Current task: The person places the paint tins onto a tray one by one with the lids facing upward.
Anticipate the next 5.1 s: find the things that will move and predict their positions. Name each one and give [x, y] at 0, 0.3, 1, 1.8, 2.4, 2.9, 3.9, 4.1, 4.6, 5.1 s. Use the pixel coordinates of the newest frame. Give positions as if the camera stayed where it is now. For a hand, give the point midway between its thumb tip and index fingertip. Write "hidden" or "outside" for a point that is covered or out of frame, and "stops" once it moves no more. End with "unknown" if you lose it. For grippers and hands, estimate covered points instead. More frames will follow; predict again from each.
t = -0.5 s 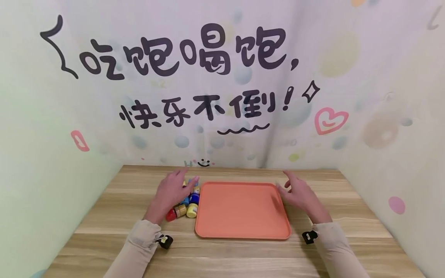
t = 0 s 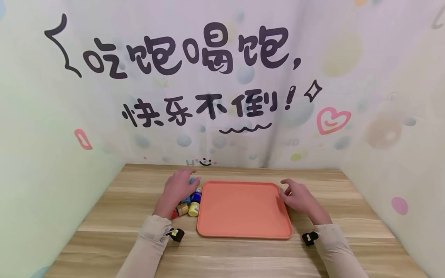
light blue paint tin: hidden [197, 182] [197, 182] [196, 182] [205, 177] [210, 181] [219, 185] stops
left hand: [198, 174] [197, 175] [197, 180] [195, 180] [205, 176] [211, 179] [223, 184] [223, 185] [224, 184] [217, 180]

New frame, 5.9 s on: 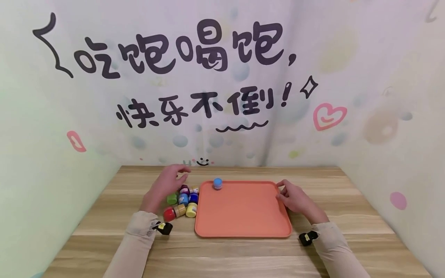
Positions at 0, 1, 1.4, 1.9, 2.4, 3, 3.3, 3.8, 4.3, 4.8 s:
pale yellow paint tin: hidden [180, 184] [179, 183] [179, 183] [180, 182] [183, 179] [185, 177] [195, 175] [209, 174] [220, 175]
left hand: [189, 174] [179, 181] [180, 183] [180, 183] [181, 184] [183, 178] [187, 177] [198, 175] [212, 174] [222, 174]

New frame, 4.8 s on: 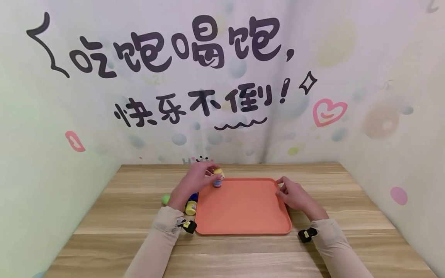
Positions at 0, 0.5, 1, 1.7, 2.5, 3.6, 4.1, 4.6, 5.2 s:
pale yellow paint tin: [218, 173] [227, 172] [225, 174] [226, 178] stops
left hand: [220, 172] [229, 172] [228, 174] [229, 178] [226, 173] [209, 169] [200, 172] [194, 175] [188, 180]

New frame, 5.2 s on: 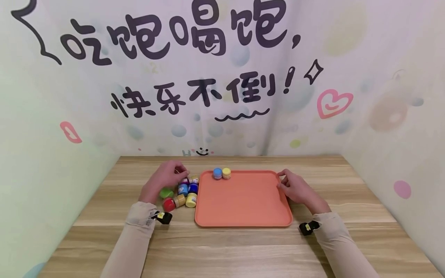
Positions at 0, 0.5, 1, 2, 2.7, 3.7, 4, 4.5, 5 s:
purple paint tin: [184, 181] [185, 181] [185, 178] [188, 169] [200, 167] [218, 164] [224, 164] [231, 162] [235, 165]
left hand: [188, 174] [189, 175] [187, 172] [190, 164] [206, 165] [223, 165] [229, 164] [236, 164] [241, 165]

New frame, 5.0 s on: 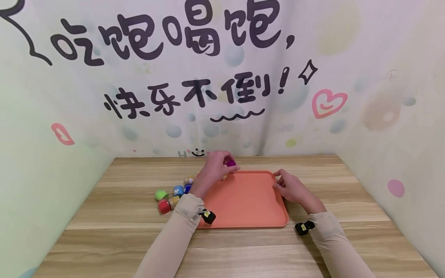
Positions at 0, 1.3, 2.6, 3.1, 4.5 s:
left hand: [236, 165] [235, 171] [224, 163] [212, 163] [191, 176]

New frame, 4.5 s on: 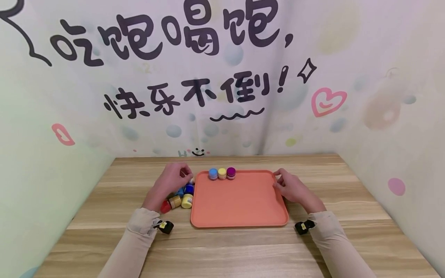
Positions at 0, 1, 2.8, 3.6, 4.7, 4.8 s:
beige paint tin with white label: [191, 181] [190, 180] [190, 179] [191, 178] [199, 175] [201, 175]
left hand: [191, 175] [190, 176] [189, 177] [191, 173] [200, 169] [202, 169]

